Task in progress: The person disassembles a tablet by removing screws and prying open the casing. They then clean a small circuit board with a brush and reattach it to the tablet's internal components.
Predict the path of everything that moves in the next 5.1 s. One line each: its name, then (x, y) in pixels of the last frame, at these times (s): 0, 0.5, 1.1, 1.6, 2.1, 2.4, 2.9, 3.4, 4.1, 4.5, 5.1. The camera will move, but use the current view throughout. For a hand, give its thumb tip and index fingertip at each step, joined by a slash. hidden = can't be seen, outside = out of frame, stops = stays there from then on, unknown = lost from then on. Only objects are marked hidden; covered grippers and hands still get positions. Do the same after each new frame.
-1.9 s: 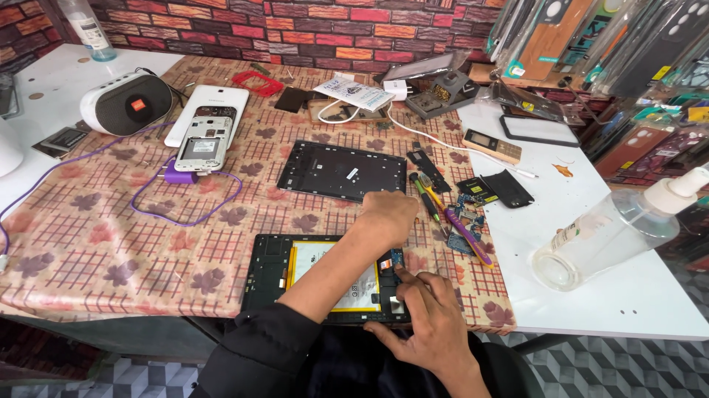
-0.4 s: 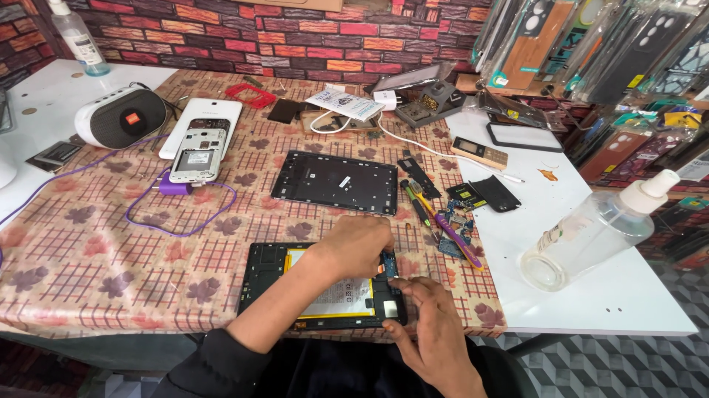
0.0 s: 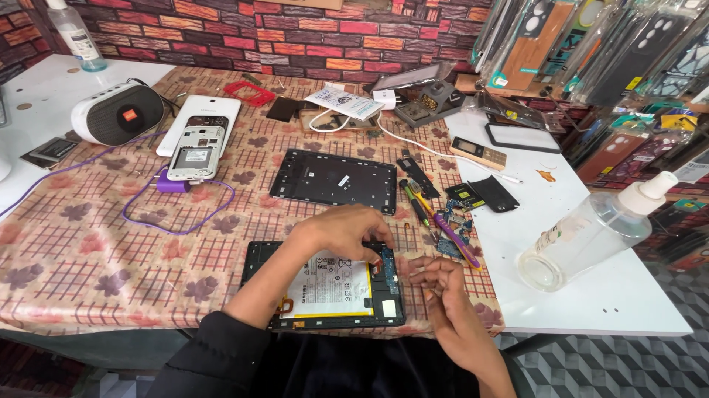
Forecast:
left hand: (376, 266)/(387, 247) (375, 260)/(375, 253) (371, 274)/(371, 261) (375, 249)/(372, 245) (375, 240)/(379, 234) (377, 239)/(381, 234) (374, 226)/(381, 220) stops
right hand: (429, 299)/(425, 269) (419, 303)/(384, 267) (418, 296)/(394, 275) (417, 287)/(389, 275) (425, 274)/(389, 263) (411, 291)/(392, 273) (411, 292)/(393, 274) (408, 280)/(390, 268) (416, 276)/(399, 268) (415, 274)/(396, 264) (416, 269)/(398, 261)

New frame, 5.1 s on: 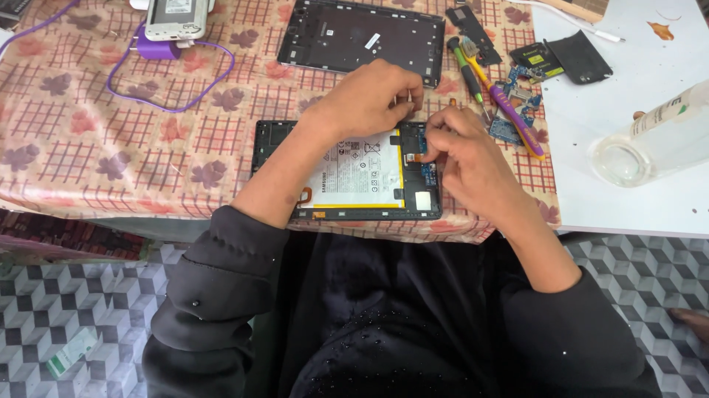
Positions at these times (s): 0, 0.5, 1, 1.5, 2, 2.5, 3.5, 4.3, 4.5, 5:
green and black screwdriver: (468, 73) (468, 73) (468, 73) (468, 73) (468, 73) (468, 73) (468, 73) (463, 71) (472, 66) (489, 59)
left hand: (413, 107)/(421, 102) (407, 113)/(412, 111) (406, 114)/(410, 110) (408, 117)/(413, 112) (407, 116)/(412, 113) (409, 115)/(414, 113) (411, 107)/(416, 101) (391, 171)/(418, 116) (415, 147)/(425, 118) (410, 80)/(408, 72)
right hand: (452, 160)/(432, 150) (449, 169)/(429, 162) (454, 164)/(430, 148) (453, 166)/(433, 157) (452, 167)/(434, 161) (453, 166)/(435, 158) (454, 164)/(436, 159) (457, 93)/(473, 73) (470, 81)/(482, 70) (486, 95)/(480, 99)

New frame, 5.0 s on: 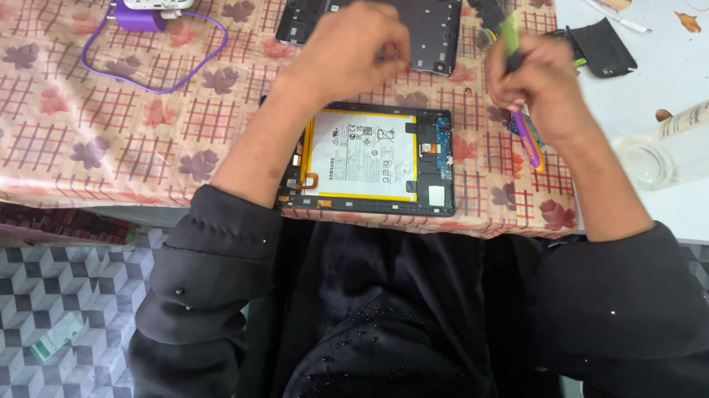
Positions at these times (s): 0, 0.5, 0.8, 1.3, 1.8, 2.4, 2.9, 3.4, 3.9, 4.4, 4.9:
green and black screwdriver: (511, 46) (442, 100) (454, 79) (476, 59) outside (509, 54) (580, 2) (496, 89) (510, 46) (465, 64) (456, 74)
narrow black plastic cover plate: (487, 13) (487, 13) (487, 13) (487, 13) (487, 13) (494, 28) (543, 8) (451, 126) (465, 114) (450, 133) (450, 134)
left hand: (417, 65)/(416, 57) (390, 68)/(387, 59) (386, 77)/(388, 65) (405, 93)/(412, 62) (406, 89)/(415, 77) (405, 99)/(408, 91) (413, 84)/(419, 80) (434, 112)/(462, 72) (419, 140)/(459, 84) (426, 139)/(437, 109) (423, 118)/(434, 105)
right hand: (497, 85)/(490, 89) (434, 197)/(435, 108) (422, 169)/(445, 97) (434, 161)/(466, 64) (549, 24)/outside (478, 55)/(507, 46) outside/(536, 5) (465, 107)/(461, 94) (481, 60)/(479, 39) (451, 87)/(446, 68) (445, 100)/(441, 77)

